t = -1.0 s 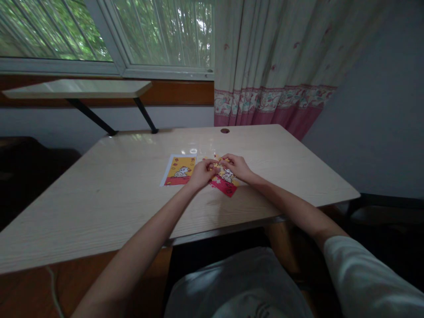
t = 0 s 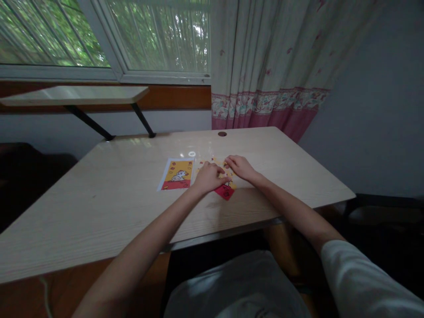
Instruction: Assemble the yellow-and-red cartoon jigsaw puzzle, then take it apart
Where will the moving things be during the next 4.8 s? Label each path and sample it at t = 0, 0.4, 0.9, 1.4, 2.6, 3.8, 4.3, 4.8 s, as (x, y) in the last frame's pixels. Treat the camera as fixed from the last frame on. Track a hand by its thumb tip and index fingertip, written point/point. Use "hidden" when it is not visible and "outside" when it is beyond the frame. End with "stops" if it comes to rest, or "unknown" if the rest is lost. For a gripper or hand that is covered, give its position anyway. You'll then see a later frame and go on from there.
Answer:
left hand: (231, 179)/(226, 176) (226, 180)/(226, 181) (223, 177)/(222, 177) (223, 166)/(222, 164) (219, 166)/(219, 163) (207, 166)/(210, 167) (219, 171)/(219, 171) unknown
right hand: (226, 160)/(225, 166) (228, 163)/(226, 163) (224, 178)/(224, 177) (225, 164)/(224, 163) (223, 162)/(222, 161) (227, 177)/(227, 174) (224, 173)/(224, 170) (223, 167)/(222, 164)

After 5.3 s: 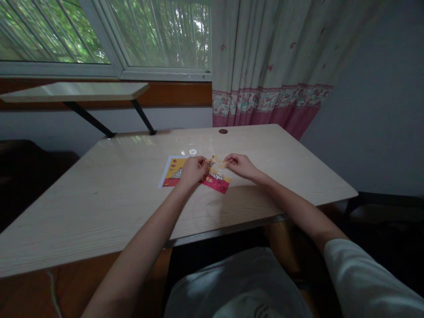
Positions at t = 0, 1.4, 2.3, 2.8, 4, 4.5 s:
left hand: (209, 162)/(209, 165) (218, 168)/(218, 165) (217, 174)/(218, 170) (215, 172)/(217, 170) (219, 162)/(219, 163) (220, 164)/(218, 161)

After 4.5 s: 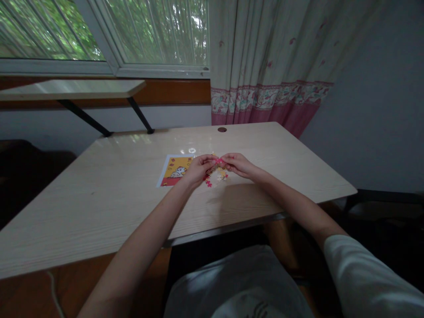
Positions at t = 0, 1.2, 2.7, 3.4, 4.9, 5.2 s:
left hand: (219, 163)/(217, 159) (216, 166)/(219, 163) (216, 161)/(216, 163) (217, 161)/(216, 164) (214, 168)/(212, 170) (211, 165)/(210, 167)
right hand: (220, 160)/(221, 162) (220, 161)/(220, 162) (220, 162)/(217, 161) (221, 162)/(221, 161) (222, 171)/(221, 169) (224, 171)/(219, 171)

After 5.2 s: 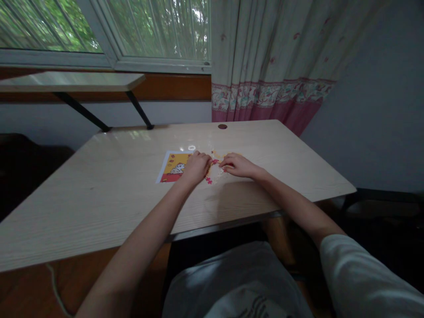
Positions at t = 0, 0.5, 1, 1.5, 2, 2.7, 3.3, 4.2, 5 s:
left hand: (211, 161)/(210, 164) (208, 161)/(209, 160) (218, 184)/(220, 175) (215, 178)/(219, 174) (217, 177)/(219, 174) (216, 174)/(219, 177) (212, 165)/(214, 167) (202, 171)/(203, 170) (201, 169)/(202, 164)
right hand: (224, 168)/(219, 168) (223, 167)/(220, 167) (223, 168)/(222, 168) (226, 169)/(223, 169) (231, 177)/(227, 177) (229, 168)/(227, 169) (233, 174)/(232, 174) (227, 171)/(227, 172) (220, 173)/(220, 175)

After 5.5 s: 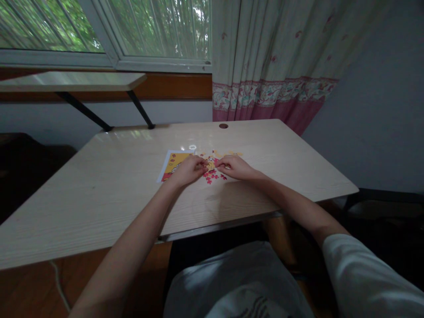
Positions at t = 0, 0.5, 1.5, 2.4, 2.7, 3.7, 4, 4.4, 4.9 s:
yellow-and-red cartoon jigsaw puzzle: (213, 168) (217, 165) (194, 168) (189, 171) (190, 170) (142, 178) (124, 182) (125, 178) (120, 177)
white-bordered cartoon reference picture: (176, 165) (176, 164) (143, 144) (142, 146) (142, 146) (142, 146) (142, 146) (142, 146) (139, 148)
left hand: (206, 167)/(207, 167) (194, 165)/(196, 156) (151, 148)/(150, 146) (187, 184)/(186, 161) (193, 177)/(192, 165) (144, 185)/(141, 170) (124, 190)/(121, 174) unknown
right hand: (218, 169)/(216, 168) (231, 168)/(235, 150) (191, 175)/(187, 154) (208, 185)/(202, 160) (194, 177)/(194, 158) (143, 190)/(143, 170) (123, 194)/(124, 173) (140, 177)/(137, 170) (147, 179)/(143, 169)

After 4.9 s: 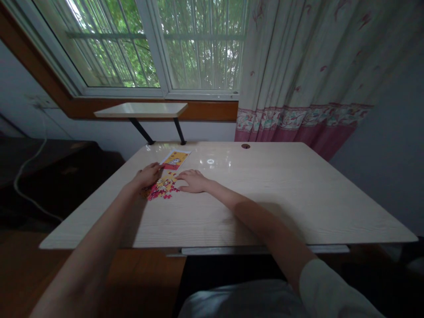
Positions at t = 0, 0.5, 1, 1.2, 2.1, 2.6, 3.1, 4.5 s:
left hand: (162, 171)/(163, 167) (159, 171)/(159, 169) (151, 174)/(154, 173) (155, 180)/(156, 176) (172, 170)/(173, 168) (217, 171)/(214, 166) (230, 182)/(224, 171) unknown
right hand: (177, 189)/(175, 179) (165, 187)/(165, 179) (160, 188)/(162, 179) (159, 191)/(163, 179) (225, 186)/(218, 177) (253, 176)/(251, 166) (244, 184)/(244, 170) unknown

